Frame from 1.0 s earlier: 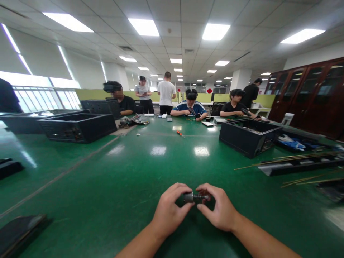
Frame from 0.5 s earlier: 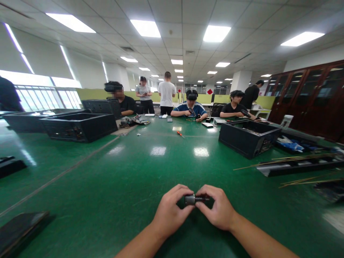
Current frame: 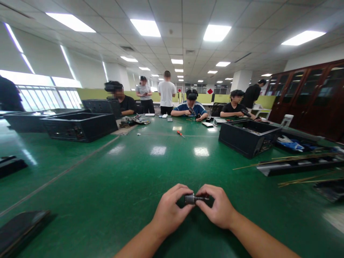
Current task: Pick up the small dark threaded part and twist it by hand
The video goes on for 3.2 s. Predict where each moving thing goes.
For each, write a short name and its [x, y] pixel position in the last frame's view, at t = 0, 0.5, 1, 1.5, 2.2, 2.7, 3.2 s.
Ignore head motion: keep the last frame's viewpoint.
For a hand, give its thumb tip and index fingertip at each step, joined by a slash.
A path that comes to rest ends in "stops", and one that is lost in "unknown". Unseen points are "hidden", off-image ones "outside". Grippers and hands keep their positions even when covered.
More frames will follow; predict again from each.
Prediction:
left hand: [192, 203]/[193, 196] [191, 202]/[193, 195] [190, 202]/[192, 194] [190, 201]/[192, 194] [189, 201]/[190, 192] stops

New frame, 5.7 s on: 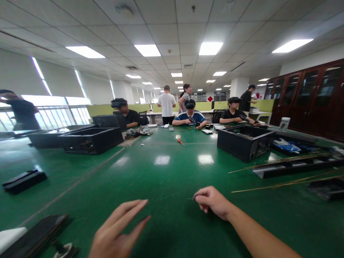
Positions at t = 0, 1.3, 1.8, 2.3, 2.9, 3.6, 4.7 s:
small dark threaded metal part: [63, 250] [63, 250] [95, 226] [115, 212] [189, 200] [192, 204] [192, 204]
right hand: [193, 198]/[193, 201] [198, 199]/[191, 202] [196, 206]/[190, 205] [193, 209]/[188, 206] [193, 219]/[193, 192] [193, 206]/[192, 206] [194, 206]/[193, 207]

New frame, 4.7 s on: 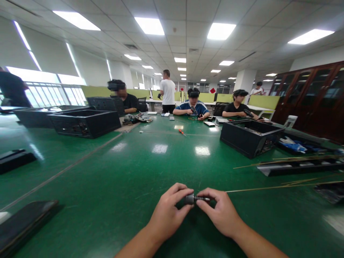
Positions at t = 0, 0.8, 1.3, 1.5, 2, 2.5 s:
right hand: [197, 202]/[195, 202] [199, 200]/[197, 201] [200, 200]/[198, 203] [201, 199]/[199, 200] [202, 197]/[201, 201] [204, 198]/[203, 199]

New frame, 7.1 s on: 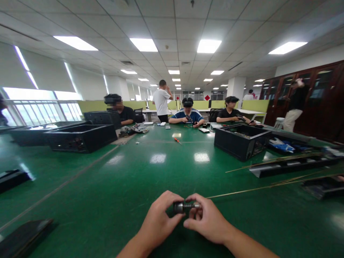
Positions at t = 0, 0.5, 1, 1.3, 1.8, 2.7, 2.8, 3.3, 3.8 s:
small dark threaded metal part: [186, 206] [187, 214] [188, 215] [188, 214] [187, 212] [186, 211] [185, 210] stops
left hand: [180, 213]/[185, 205] [182, 221]/[187, 211] [184, 222]/[188, 210] [184, 221]/[188, 209] [183, 220]/[187, 207] [181, 216]/[185, 205] stops
right hand: [185, 228]/[185, 206] [191, 222]/[188, 213] [191, 219]/[189, 218] [192, 218]/[190, 218] [193, 218]/[192, 216] [195, 212]/[194, 214] [196, 213]/[194, 213] [198, 212]/[196, 209] [198, 209]/[198, 210]

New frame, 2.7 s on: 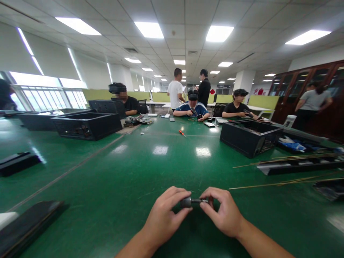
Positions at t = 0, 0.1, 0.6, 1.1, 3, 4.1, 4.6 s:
small dark threaded metal part: [193, 202] [193, 201] [192, 200] [191, 199] [201, 213] hidden [152, 184]
left hand: [188, 207]/[192, 196] [188, 207]/[192, 195] [186, 206]/[190, 194] [186, 206]/[190, 193] [205, 216]/[211, 210] unknown
right hand: [202, 204]/[201, 205] [203, 205]/[201, 205] [205, 204]/[203, 201] [206, 201]/[205, 202] [207, 210]/[198, 221] [203, 192]/[198, 195] [202, 194]/[197, 187]

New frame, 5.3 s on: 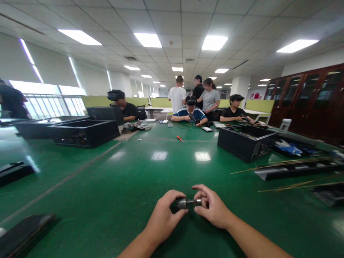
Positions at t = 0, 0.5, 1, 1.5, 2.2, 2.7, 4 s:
small dark threaded metal part: [188, 203] [190, 211] [193, 212] [192, 212] [192, 212] [190, 209] [189, 205]
left hand: [184, 210]/[186, 199] [186, 217]/[190, 209] [188, 218]/[191, 208] [187, 218]/[191, 207] [186, 217]/[190, 207] [185, 215]/[189, 204] [182, 211]/[186, 200]
right hand: [197, 210]/[193, 190] [195, 223]/[190, 210] [196, 218]/[192, 215] [197, 217]/[194, 216] [199, 217]/[197, 216] [202, 215]/[199, 214] [204, 210]/[202, 208]

